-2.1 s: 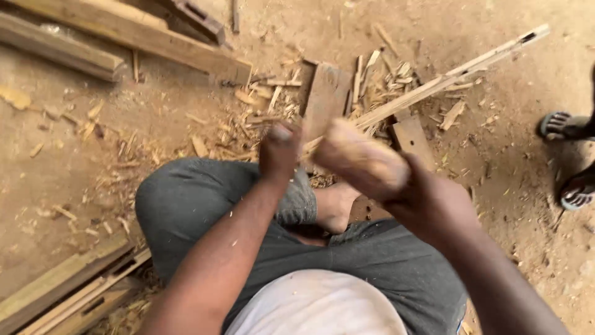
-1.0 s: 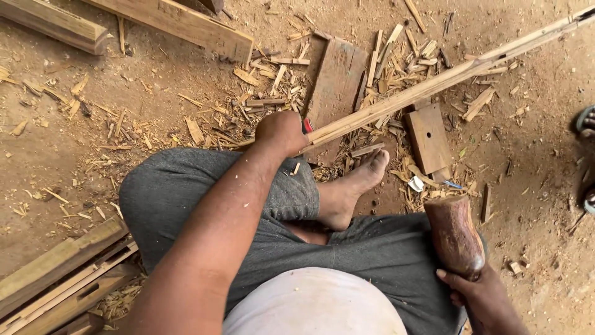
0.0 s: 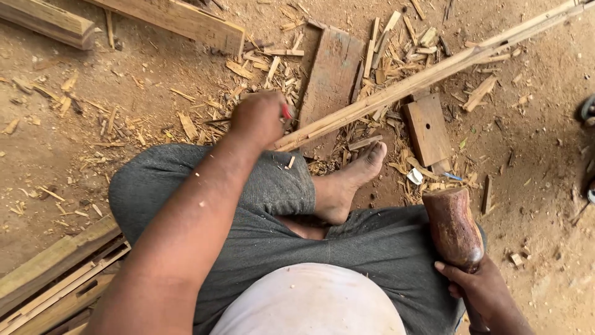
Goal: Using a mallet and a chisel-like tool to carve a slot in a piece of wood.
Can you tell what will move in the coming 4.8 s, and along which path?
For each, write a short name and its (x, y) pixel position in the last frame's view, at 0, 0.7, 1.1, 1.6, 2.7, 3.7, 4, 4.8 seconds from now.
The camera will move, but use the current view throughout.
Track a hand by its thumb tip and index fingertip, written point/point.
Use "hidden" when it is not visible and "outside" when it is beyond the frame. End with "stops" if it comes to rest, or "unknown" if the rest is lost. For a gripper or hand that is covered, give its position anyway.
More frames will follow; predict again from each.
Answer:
wooden mallet: (457, 240) (457, 244) (458, 241) (456, 238) (453, 175) (475, 250) (473, 247) (468, 248)
chisel with red and black handle: (282, 114) (299, 133) (295, 115) (300, 131) (386, 160) (446, 248) (444, 245) (437, 245)
long pale mortised plank: (404, 89) (401, 90) (405, 89) (401, 88) (415, 88) (444, 103) (458, 115) (590, 230)
left hand: (281, 125)/(288, 117) (293, 146)/(295, 137) (300, 127)/(297, 116) (303, 152)/(298, 136) (413, 162)/(394, 161) (294, 168)/(275, 148) (301, 166)/(283, 145) (350, 213)/(347, 187)
right hand: (439, 270)/(454, 265) (438, 269)/(453, 263) (440, 268)/(447, 258) (440, 265)/(451, 261) (423, 208)/(404, 197) (465, 269)/(448, 262) (462, 265)/(444, 258) (452, 269)/(443, 253)

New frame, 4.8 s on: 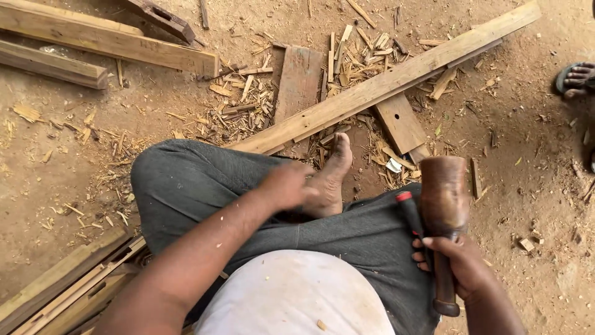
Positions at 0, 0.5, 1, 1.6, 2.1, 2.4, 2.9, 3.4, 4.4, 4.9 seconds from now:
wooden mallet: (444, 219) (396, 191) (398, 199) (371, 171) (340, 143) (330, 147) (423, 198) (424, 190) (341, 150) (412, 213)
chisel with red and black handle: (414, 221) (322, 151) (296, 127) (295, 137) (295, 139) (291, 135) (285, 127) (301, 126) (277, 126) (278, 137)
left hand: (317, 195)/(314, 173) (336, 140)/(331, 131) (305, 142)/(306, 132) (307, 144)/(305, 139) (303, 142)/(302, 130) (305, 138)/(304, 129) (298, 143)/(299, 134) (312, 142)/(309, 132) (285, 141)/(288, 129) (296, 145)/(289, 134)
right hand: (430, 241)/(424, 230) (380, 221)/(376, 197) (384, 228)/(388, 227) (363, 214)/(370, 189) (346, 177)/(364, 152) (342, 175)/(358, 158) (431, 222)/(423, 228) (433, 210)/(422, 219) (351, 180)/(364, 167) (422, 236)/(421, 243)

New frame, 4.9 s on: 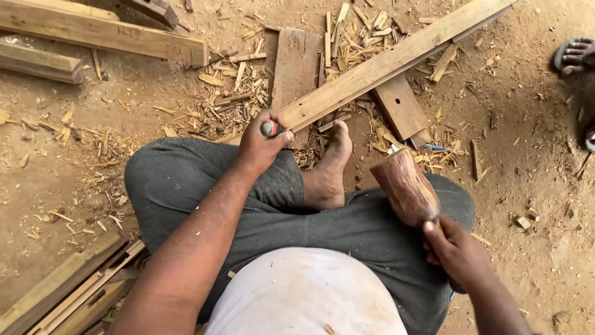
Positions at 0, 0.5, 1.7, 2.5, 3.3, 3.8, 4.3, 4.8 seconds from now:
wooden mallet: (414, 200) (413, 196) (342, 158) (402, 194) (334, 153) (405, 181) (358, 135) (384, 133)
chisel with red and black handle: (271, 129) (278, 139) hidden (283, 122) (293, 123) (299, 123) (309, 115) (324, 104)
left hand: (291, 136)/(283, 125) (294, 145)/(289, 138) (311, 128)/(310, 112) (296, 132)/(295, 118) (298, 134)/(297, 123) (314, 137)/(311, 127) (314, 117)/(311, 106) (329, 110)/(330, 99)
right hand: (425, 224)/(423, 230) (421, 223)/(422, 228) (351, 189)/(358, 155) (415, 220)/(409, 226) (345, 186)/(357, 176) (406, 214)/(397, 211) (369, 169)/(374, 160) (397, 177)/(386, 165)

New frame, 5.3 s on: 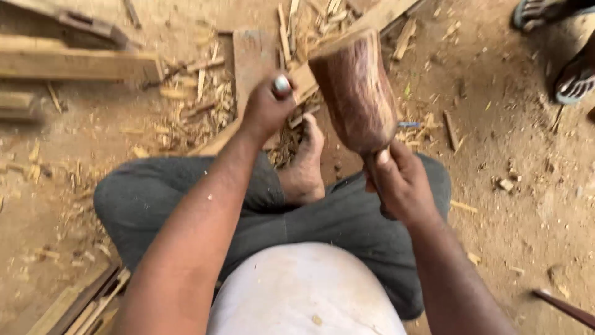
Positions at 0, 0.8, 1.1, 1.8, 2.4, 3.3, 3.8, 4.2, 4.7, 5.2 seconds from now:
wooden mallet: (363, 114) (342, 106) (343, 108) (353, 122) (351, 131) (342, 130) (340, 125) (342, 129) (343, 126) (350, 114)
chisel with red and black handle: (282, 88) (282, 91) (282, 91) (299, 150) (331, 135) (322, 138) (320, 134) (323, 138) (324, 132) (329, 122)
long pale mortised plank: (305, 79) (305, 79) (305, 79) (305, 79) (349, 46) (361, 37) (339, 39) (339, 44) stops
left hand: (297, 97)/(293, 86) (307, 96)/(307, 86) (297, 97)/(295, 84) (307, 137)/(296, 125) (234, 143)/(213, 130) (219, 148)/(195, 124) (244, 159)/(228, 126) (244, 162)/(226, 129) (247, 159)/(230, 123) (345, 223)/(345, 159)
right hand: (379, 154)/(366, 156) (363, 138)/(362, 130) (362, 147)/(353, 148) (337, 164)/(330, 152) (335, 143)/(328, 144) (325, 148)/(319, 150) (326, 147)/(320, 150) (330, 149)/(322, 154) (331, 140)/(324, 146) (339, 135)/(327, 145)

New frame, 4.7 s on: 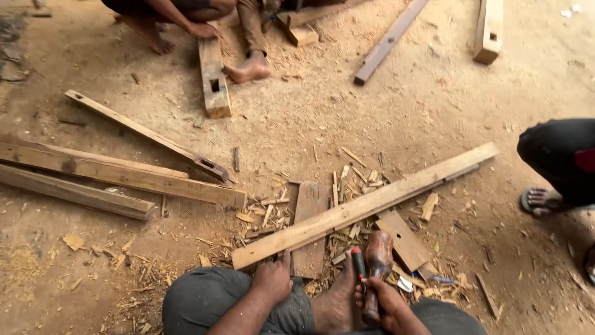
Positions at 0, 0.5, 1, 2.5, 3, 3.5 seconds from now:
wooden mallet: (377, 267) (384, 257) (372, 268) (394, 260) (453, 273) (449, 273)
chisel with red and black handle: (360, 270) (365, 262) (354, 270) (379, 254) (445, 259) (444, 260)
left hand: (291, 282)/(284, 248) outside/(376, 280) (292, 258)/(280, 223) unknown
right hand: (366, 279)/(360, 284) (374, 275)/(363, 283) (358, 277)/(353, 285) (385, 268)/(383, 268) (444, 267)/(436, 266) (443, 265)/(437, 264)

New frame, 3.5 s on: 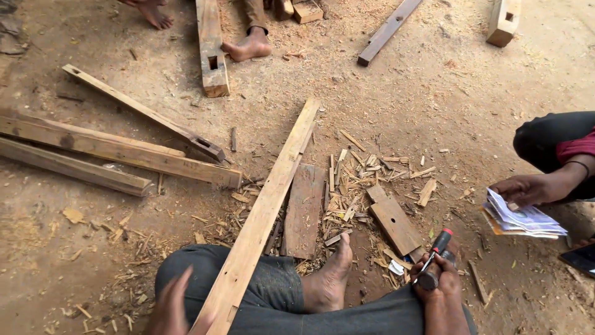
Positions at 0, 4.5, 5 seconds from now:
long knotted mortised plank: (110, 149) (216, 206) (208, 227)

